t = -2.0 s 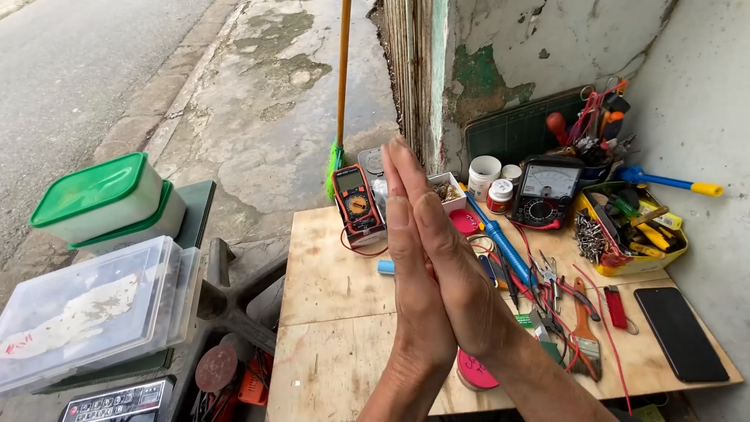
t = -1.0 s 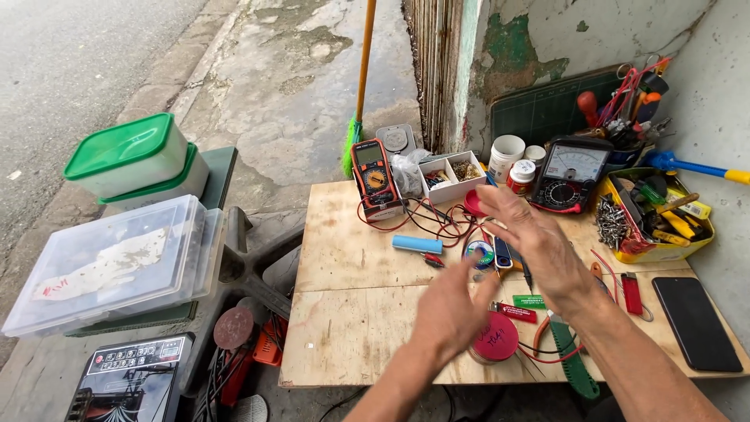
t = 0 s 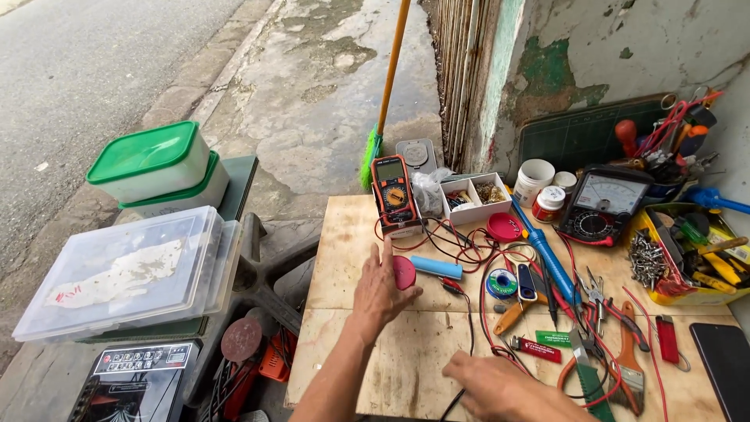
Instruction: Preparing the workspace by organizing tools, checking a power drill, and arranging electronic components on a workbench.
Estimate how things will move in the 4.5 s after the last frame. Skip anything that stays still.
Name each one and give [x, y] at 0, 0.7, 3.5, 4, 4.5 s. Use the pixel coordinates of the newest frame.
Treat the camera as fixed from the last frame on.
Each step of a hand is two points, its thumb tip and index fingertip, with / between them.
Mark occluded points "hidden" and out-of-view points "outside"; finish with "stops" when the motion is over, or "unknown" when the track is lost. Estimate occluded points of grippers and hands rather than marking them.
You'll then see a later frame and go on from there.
small jar with pink lid: [402, 273] [390, 280] [390, 280] [390, 280] [392, 287]
black cable with alligator clips: [471, 334] [342, 317] [353, 304] stops
left hand: [422, 295]/[387, 241] [336, 357]/[338, 363] outside outside [237, 400]/[230, 397]
right hand: [465, 403]/[449, 378] [382, 308]/[372, 298] [555, 377]/[544, 367] [365, 282]/[366, 266] [383, 292]/[383, 270]

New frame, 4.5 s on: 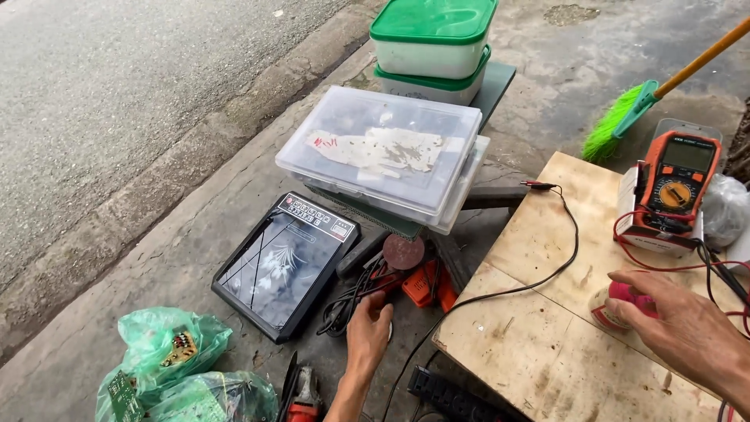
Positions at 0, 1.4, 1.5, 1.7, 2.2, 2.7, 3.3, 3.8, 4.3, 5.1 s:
gray pleated filter: [388, 332] hidden hidden [388, 312] [358, 257] [348, 245] [347, 247] [349, 254] [362, 271] [407, 139]
left hand: [392, 306]/[383, 297] [377, 348]/[392, 324] [377, 358]/[391, 328] [396, 343]/[394, 300] [311, 264]/[347, 235] [335, 203]/[351, 193] [360, 203]/[367, 199] [365, 210]/[364, 203] [375, 224]/[374, 206] [379, 139]/[376, 115]
right hand: [611, 304]/[614, 275] [406, 320]/[407, 309] [398, 311]/[402, 304] [408, 298]/[408, 302] [435, 199]/[435, 195] [411, 218]/[401, 165] [395, 205]/[405, 168] [391, 188]/[382, 167] [373, 155]/[372, 129] [376, 94]/[386, 78]

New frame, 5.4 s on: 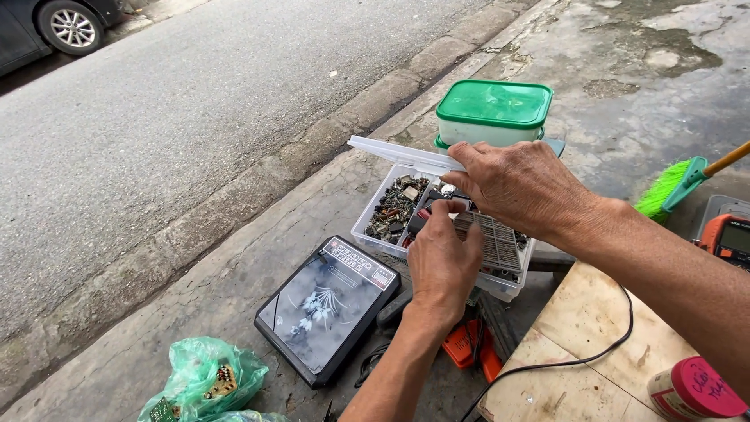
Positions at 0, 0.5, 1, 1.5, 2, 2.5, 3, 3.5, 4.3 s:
black cable with alligator clips: [592, 358] [592, 358] [592, 358] [592, 358] [592, 358] [592, 358] [592, 375] outside outside
clear plastic organizer box with worn label: [439, 217] [440, 216] [441, 218] [446, 214] [451, 215] [454, 226] stops
left hand: [474, 231]/[463, 210] [483, 228]/[478, 212] [492, 248]/[475, 225] [389, 268]/[390, 247] [417, 237]/[412, 249] [384, 308]/[401, 320] [476, 409]/[475, 420] outside unknown
right hand: [450, 173]/[456, 159] [447, 177]/[457, 165] [448, 181]/[453, 166] [455, 266]/[446, 227] [462, 270]/[449, 244] [624, 334]/[617, 318] outside/[685, 420] outside outside

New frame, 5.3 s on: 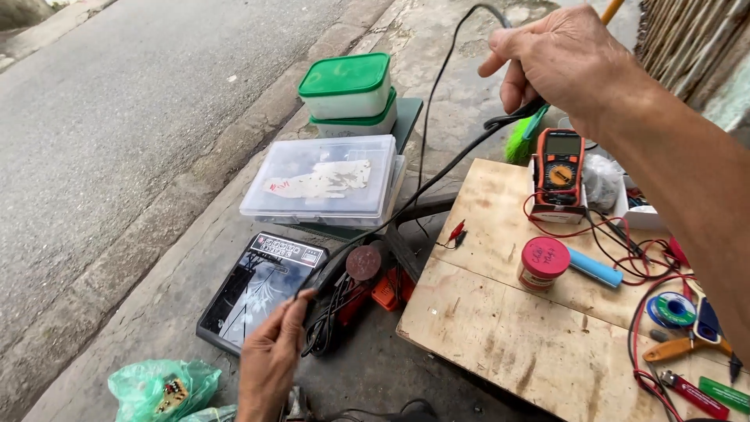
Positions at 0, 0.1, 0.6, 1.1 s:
black cable with alligator clips: [428, 184] [417, 191] [450, 154] [455, 176]
left hand: [302, 312]/[315, 296] [293, 299]/[304, 280] [400, 257]/[385, 277] [392, 246]/[393, 251]
right hand: [491, 45]/[480, 85] [472, 77]/[464, 103] [453, 86]/[486, 50] [485, 213]/[486, 188]

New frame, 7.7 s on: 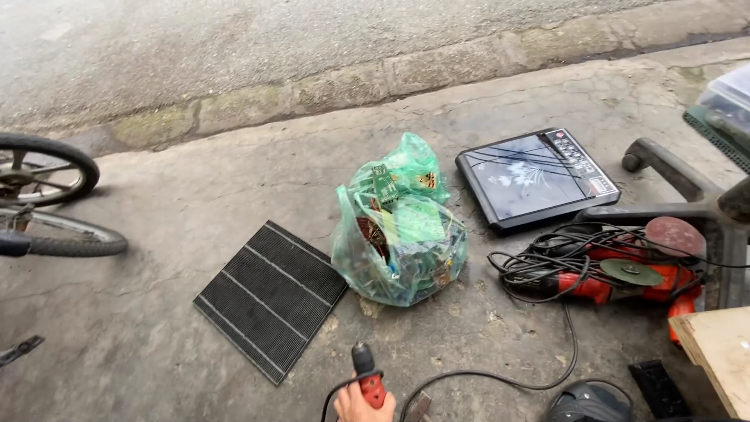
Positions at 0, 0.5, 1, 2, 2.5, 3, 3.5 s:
red corded power drill: [370, 387] [409, 360] [531, 314] outside outside outside outside
left hand: [388, 395]/[356, 374] [431, 355]/[400, 323] [552, 294]/[531, 277] outside outside unknown

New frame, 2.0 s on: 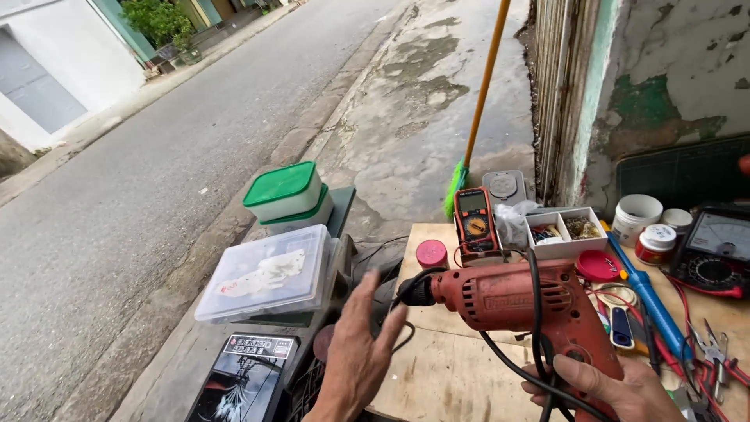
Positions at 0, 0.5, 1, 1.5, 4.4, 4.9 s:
red corded power drill: [527, 305] [565, 340] [500, 382] outside [589, 386] outside
left hand: [398, 308]/[370, 270] [419, 320]/[430, 306] unknown
right hand: [561, 355]/[541, 353] [631, 388]/[594, 393] outside/[525, 388] outside [567, 287]/[516, 304] [518, 330]/[467, 357]

